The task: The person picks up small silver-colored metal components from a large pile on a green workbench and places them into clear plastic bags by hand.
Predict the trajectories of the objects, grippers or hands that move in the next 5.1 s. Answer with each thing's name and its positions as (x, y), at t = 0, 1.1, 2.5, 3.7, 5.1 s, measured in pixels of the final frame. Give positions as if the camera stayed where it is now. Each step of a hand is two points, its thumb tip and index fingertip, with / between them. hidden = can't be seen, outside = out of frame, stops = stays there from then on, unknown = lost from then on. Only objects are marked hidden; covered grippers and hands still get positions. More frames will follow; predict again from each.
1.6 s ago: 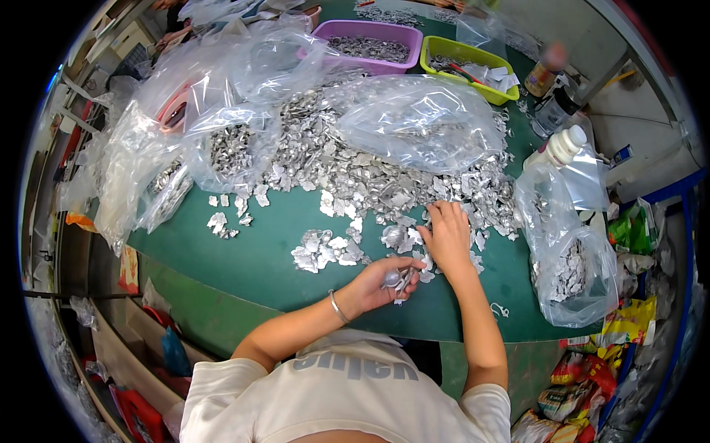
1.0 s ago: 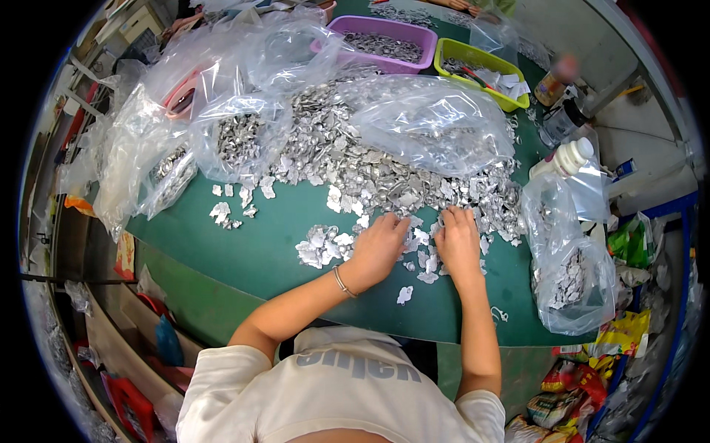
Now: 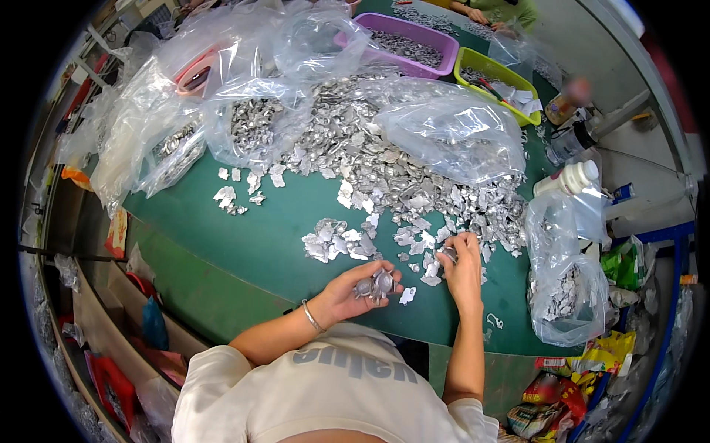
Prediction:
handful of round silver metal pieces: (375, 286) (398, 289) (394, 293) (395, 299) (391, 298)
left hand: (371, 265)/(392, 267) (379, 268)/(414, 265) (389, 280)/(405, 275) (393, 286)/(409, 281) (389, 283)/(398, 284)
right hand: (443, 255)/(452, 246) (467, 253)/(471, 248) (469, 261)/(474, 235) (463, 255)/(478, 244) (529, 259)/(519, 247)

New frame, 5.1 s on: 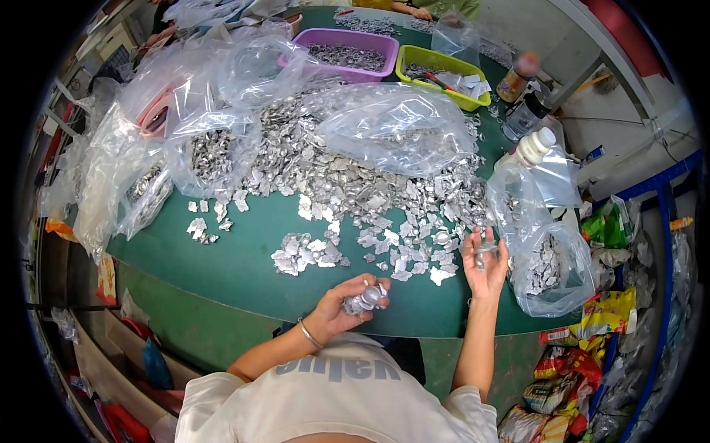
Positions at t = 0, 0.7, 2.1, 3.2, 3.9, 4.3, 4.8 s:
handful of round silver metal pieces: (365, 299) (364, 297) hidden (333, 253) (176, 199) hidden hidden
small heap of flat silver metal pieces: (306, 253) (306, 253) (306, 253) (306, 253) (306, 253) (306, 253) (325, 252)
left hand: (360, 285)/(369, 285) (361, 284)/(376, 277) (370, 241)/(383, 231) (321, 229)/(341, 217) (162, 200)/(165, 187) (144, 176)/(143, 168) (308, 266)/(314, 243)
right hand: (501, 238)/(488, 228) (451, 241)/(452, 237) (350, 233)/(351, 214) (321, 205)/(316, 203) (340, 242)/(333, 238) (377, 243)/(372, 241) (341, 242)/(339, 229)

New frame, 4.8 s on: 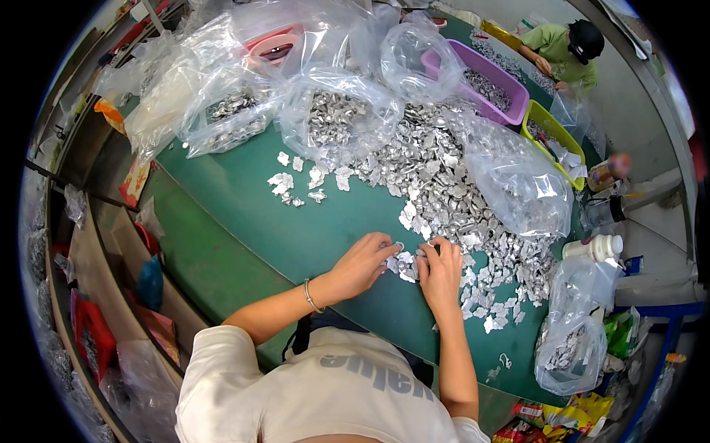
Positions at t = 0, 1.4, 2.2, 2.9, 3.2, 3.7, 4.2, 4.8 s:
small heap of flat silver metal pieces: (404, 264) (417, 273) (417, 295) (408, 283) stops
left hand: (380, 269)/(397, 250) (367, 279)/(385, 264) (394, 297)/(415, 287) (407, 231)/(424, 204) (414, 236)/(432, 220) (403, 243)/(422, 226) (384, 257)/(403, 238) (376, 274)/(393, 253)
right hand: (419, 260)/(423, 246) (448, 282)/(450, 285) (424, 296)/(429, 298) (436, 252)/(439, 258) (430, 254)/(436, 255) (435, 262)/(441, 266) (435, 256)/(437, 257) (435, 269)/(435, 270)

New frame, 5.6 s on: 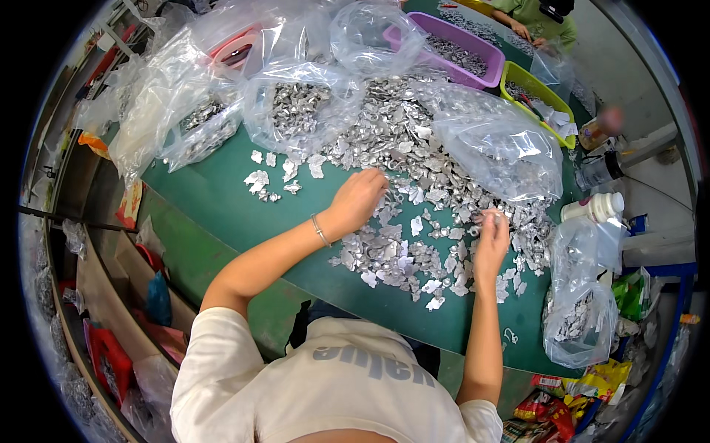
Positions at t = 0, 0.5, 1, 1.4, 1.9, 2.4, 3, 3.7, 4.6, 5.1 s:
bunch of silver metal hooks: (490, 217) (471, 246) (426, 249) (424, 244) (468, 277) (482, 264) (497, 248) (466, 265) (463, 274) (457, 280)
left hand: (384, 193)/(383, 187) (360, 212)/(368, 209) (376, 236)/(385, 227) (395, 246)/(398, 230) (387, 241)/(394, 230) (384, 191)/(386, 178) (373, 149)/(381, 154) (393, 148)/(386, 141) (385, 139)/(386, 147) (369, 138)/(378, 127)
right hand: (483, 216)/(482, 219) (468, 241)/(464, 231) (409, 235)/(404, 235) (415, 238)/(411, 242) (470, 249)/(466, 248) (497, 228)/(500, 228) (510, 240)/(505, 220) (468, 234)/(457, 227) (466, 244)/(456, 238) (461, 247)/(451, 244)

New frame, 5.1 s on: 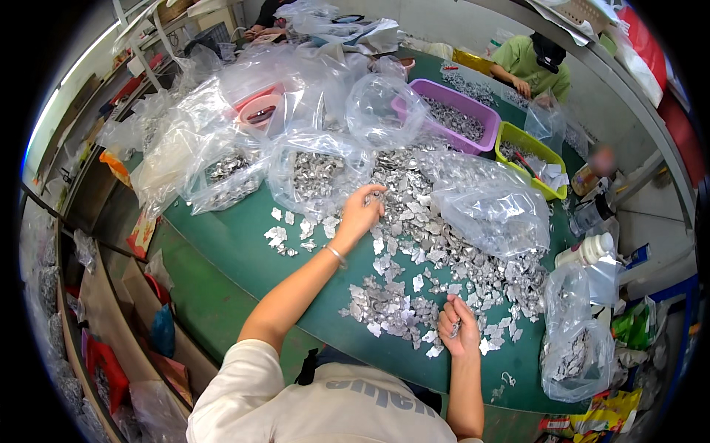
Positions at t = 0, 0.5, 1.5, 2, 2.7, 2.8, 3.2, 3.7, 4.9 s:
bunch of silver metal hooks: (455, 329) (452, 329) (436, 308) (427, 311) (414, 316) (413, 317) (409, 316) hidden (367, 250)
left hand: (376, 203)/(384, 193) (384, 187)/(375, 187) (416, 297)/(425, 307) (419, 286)/(440, 296) (426, 292)/(437, 291) (425, 293)/(434, 294) (424, 295)/(431, 295) (435, 227)/(426, 220) (369, 226)/(385, 224)
right hand: (458, 300)/(448, 297) (453, 302)/(444, 298) (421, 300)/(423, 291) (413, 318)/(429, 293) (464, 290)/(483, 272) (454, 300)/(469, 283) (463, 257)/(468, 242) (474, 290)/(478, 282) (438, 270)/(448, 257)

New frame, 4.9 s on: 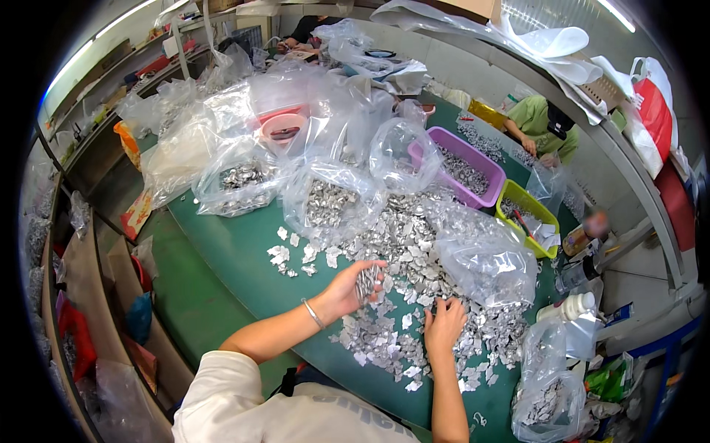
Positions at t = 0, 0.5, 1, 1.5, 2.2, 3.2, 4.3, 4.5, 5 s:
bunch of silver metal hooks: (365, 284) (401, 144) hidden hidden hidden hidden hidden hidden hidden
small heap of flat silver metal pieces: (379, 339) (379, 339) (379, 339) (379, 339) (379, 339) (379, 339) (379, 339) (379, 339) (431, 363)
left hand: (371, 262)/(385, 263) (406, 120)/(400, 119) (423, 318)/(437, 316) (437, 344)/(437, 345) (464, 333)/(471, 326) (448, 363)/(468, 356) (424, 352)/(445, 340) (428, 351)/(451, 334) (387, 358)/(417, 351)
right hand: (427, 312)/(438, 302) (452, 329)/(456, 323) (444, 348)/(456, 340) (450, 356)/(450, 348) (472, 334)/(475, 334) (478, 349)/(488, 342) (456, 343)/(465, 335) (440, 349)/(455, 332) (445, 347)/(452, 333)

